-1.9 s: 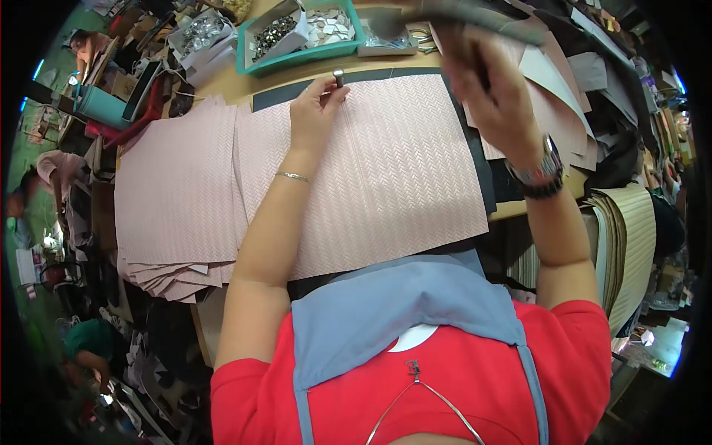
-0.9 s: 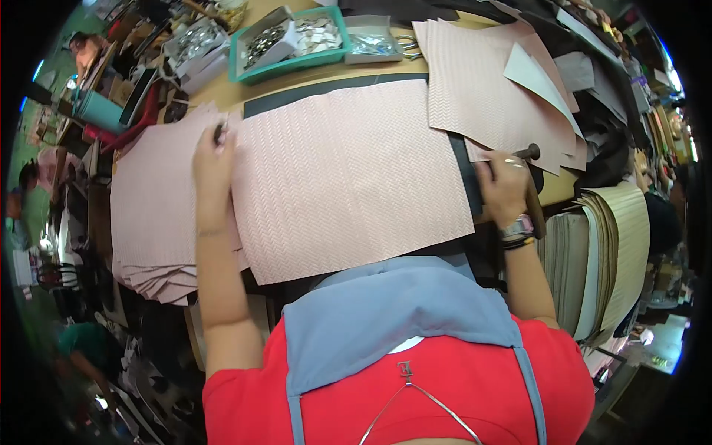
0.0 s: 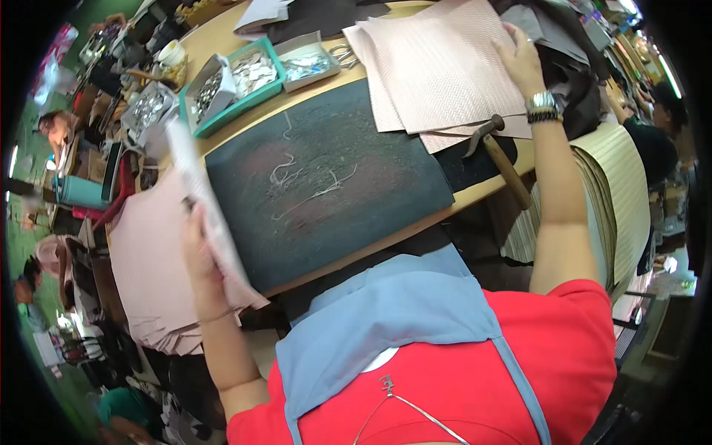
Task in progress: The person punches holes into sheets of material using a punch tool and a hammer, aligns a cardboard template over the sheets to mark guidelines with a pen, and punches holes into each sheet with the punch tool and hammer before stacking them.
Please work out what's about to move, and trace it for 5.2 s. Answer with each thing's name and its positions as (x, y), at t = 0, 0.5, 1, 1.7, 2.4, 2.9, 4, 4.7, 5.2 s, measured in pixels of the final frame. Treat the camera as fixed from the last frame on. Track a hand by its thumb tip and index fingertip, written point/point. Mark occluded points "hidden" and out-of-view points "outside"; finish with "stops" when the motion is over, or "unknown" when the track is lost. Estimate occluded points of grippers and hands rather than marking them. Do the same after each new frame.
hammer with wooden handle: (497, 156) (497, 156) (486, 144) hidden hidden (500, 151) (438, 99) (509, 149) (509, 149)
metal punch tool: (188, 206) (241, 158) (260, 123) (266, 124) (268, 123) (272, 120) (249, 125) (168, 246) (170, 246)
pink textured sheet: (211, 211) (312, 198) (321, 195) (321, 195) (321, 195) (321, 195) (321, 195) (304, 197) (438, 53)
left hand: (195, 206)/(202, 190) (234, 153)/(232, 141) (262, 120)/(255, 112) (270, 122)/(263, 114) (273, 122)/(264, 113) (279, 120)/(269, 113) (248, 120)/(248, 121) (185, 240)/(167, 240) (175, 240)/(169, 240)
right hand: (492, 41)/(504, 23) (412, 151)/(410, 113) (475, 150)/(482, 130) unknown

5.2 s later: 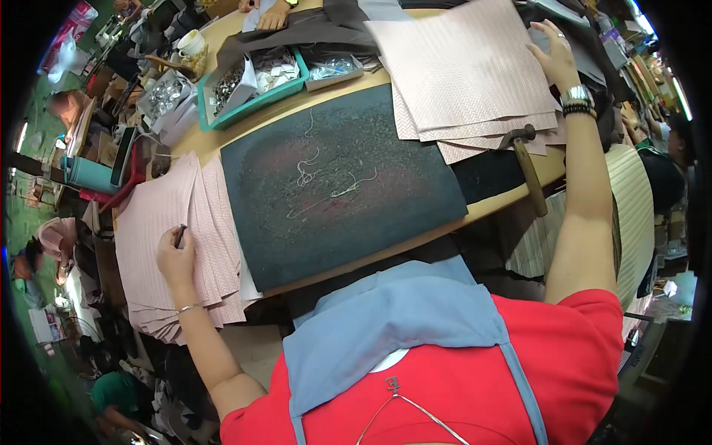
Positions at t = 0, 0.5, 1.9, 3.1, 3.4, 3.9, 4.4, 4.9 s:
hammer with wooden handle: (526, 165) (526, 165) (519, 158) (328, 48) (306, 101) (517, 150) (527, 168) (527, 168)
metal punch tool: (179, 236) (296, 175) (289, 117) (294, 115) (294, 120) (232, 130) (182, 231) (178, 227)
pink textured sheet: (462, 65) (449, 71) (449, 71) (449, 71) (449, 71) (449, 71) (449, 71) hidden
pink textured sheet: (154, 234) (282, 205) (332, 201) (332, 201) (332, 201) (332, 201) (325, 192) (465, 70)
left hand: (184, 231)/(178, 229) (299, 179)/(306, 185) (292, 119)/(287, 109) (301, 121)/(294, 112) (299, 122)/(294, 117) (236, 127)/(237, 126) (202, 227)/(181, 227) (186, 226)/(182, 226)
right hand: (528, 42)/(530, 22) (359, 207)/(354, 171) (512, 160)/(526, 143) (345, 81)/(340, 47) (331, 115)/(329, 95) (505, 150)/(513, 134) (409, 133)/(404, 115) (509, 54)/(508, 37)

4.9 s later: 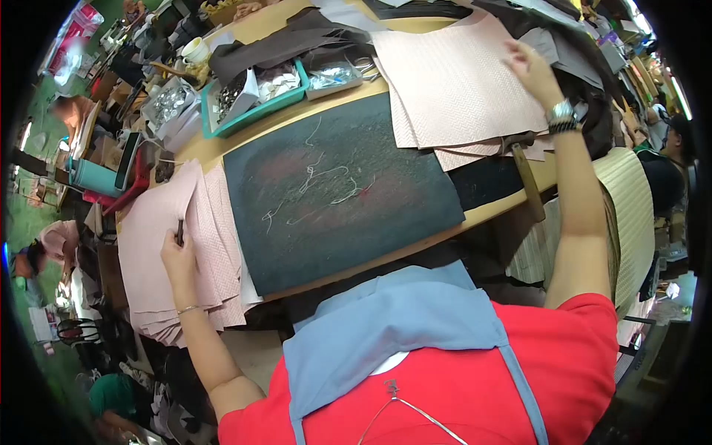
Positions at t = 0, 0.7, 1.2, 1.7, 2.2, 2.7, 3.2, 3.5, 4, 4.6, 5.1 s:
hammer with wooden handle: (525, 174) (525, 174) (521, 162) (519, 159) (520, 158) (519, 159) (518, 159) (517, 159) (522, 161) (306, 112) (323, 126)
metal punch tool: (180, 231) (252, 162) (266, 135) (253, 137) (274, 136) stops
pink textured sheet: (154, 239) (333, 212) stops
left hand: (188, 231)/(185, 230) (250, 162)/(248, 151) (267, 136)/(261, 131) (255, 135)/(247, 131) (278, 138)/(271, 131) (283, 139)/(275, 131) (285, 140)/(275, 131) (286, 140)/(277, 131) (285, 140)/(278, 132) (289, 140)/(281, 131) (282, 138)/(274, 136)
right hand: (504, 60)/(503, 44) (424, 223)/(423, 188) (514, 164)/(527, 153) (514, 164)/(526, 154) (515, 165)/(528, 155) (515, 164)/(528, 155) (514, 164)/(526, 155) (514, 164)/(526, 154) (523, 172)/(532, 169) (364, 130)/(363, 111) (366, 141)/(368, 123)

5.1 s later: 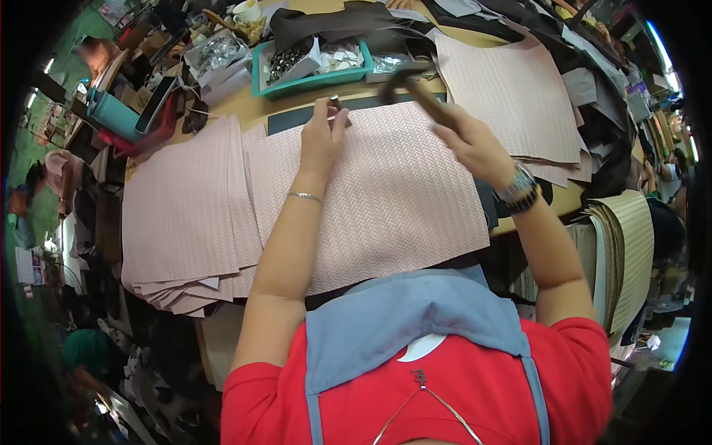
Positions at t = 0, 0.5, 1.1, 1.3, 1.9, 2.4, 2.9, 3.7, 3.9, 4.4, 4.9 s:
hammer with wooden handle: (428, 103) (532, 178) (557, 192) (557, 192) (556, 188) (482, 150) (472, 150) (460, 131) (450, 70) (477, 117) (548, 181)
metal punch tool: (339, 109) (372, 131) (215, 199) (218, 191) (444, 152) (336, 102) (351, 108) (357, 109) (359, 107) (349, 107) (249, 127)
pink textured sheet: (373, 197) (373, 197) (388, 171) (490, 110) (514, 102) stops
pink textured sheet: (180, 208) (180, 208) (180, 208) (171, 202) (382, 191) stops
left hand: (344, 111)/(335, 107) (370, 137)/(363, 132) (222, 200)/(212, 207) (226, 191)/(224, 189) (440, 156)/(444, 158) (339, 103)/(335, 96) (351, 110)/(349, 99) (360, 115)/(358, 104) (360, 115)/(358, 105) (349, 108)/(346, 103) (267, 124)/(255, 122)
right hand: (438, 131)/(439, 116) (520, 177)/(528, 164) (492, 112)/(484, 105) (567, 81)/(565, 70) (550, 199)/(559, 195) (479, 178)/(474, 171) (471, 177)/(465, 176) (463, 162)/(461, 149) (449, 117)/(447, 87) (479, 148)/(483, 126) (468, 182)/(481, 160)

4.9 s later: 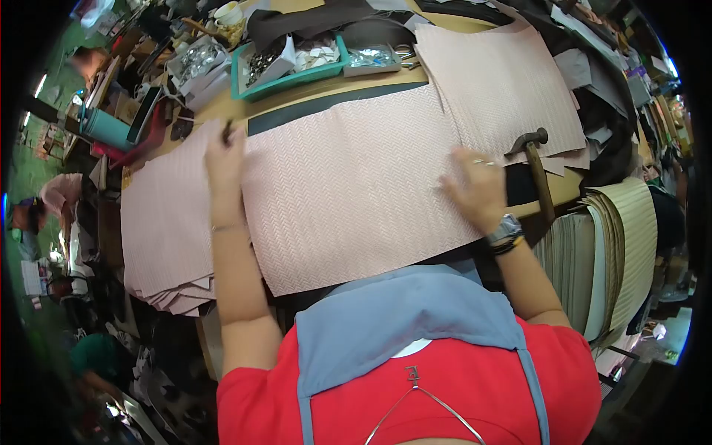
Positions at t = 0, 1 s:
metal punch tool: (227, 132) (212, 189)
pink textured sheet: (358, 189) (486, 87)
left hand: (244, 128)/(233, 126) (229, 192)/(210, 190)
right hand: (450, 174)/(464, 150) (496, 144)/(497, 128)

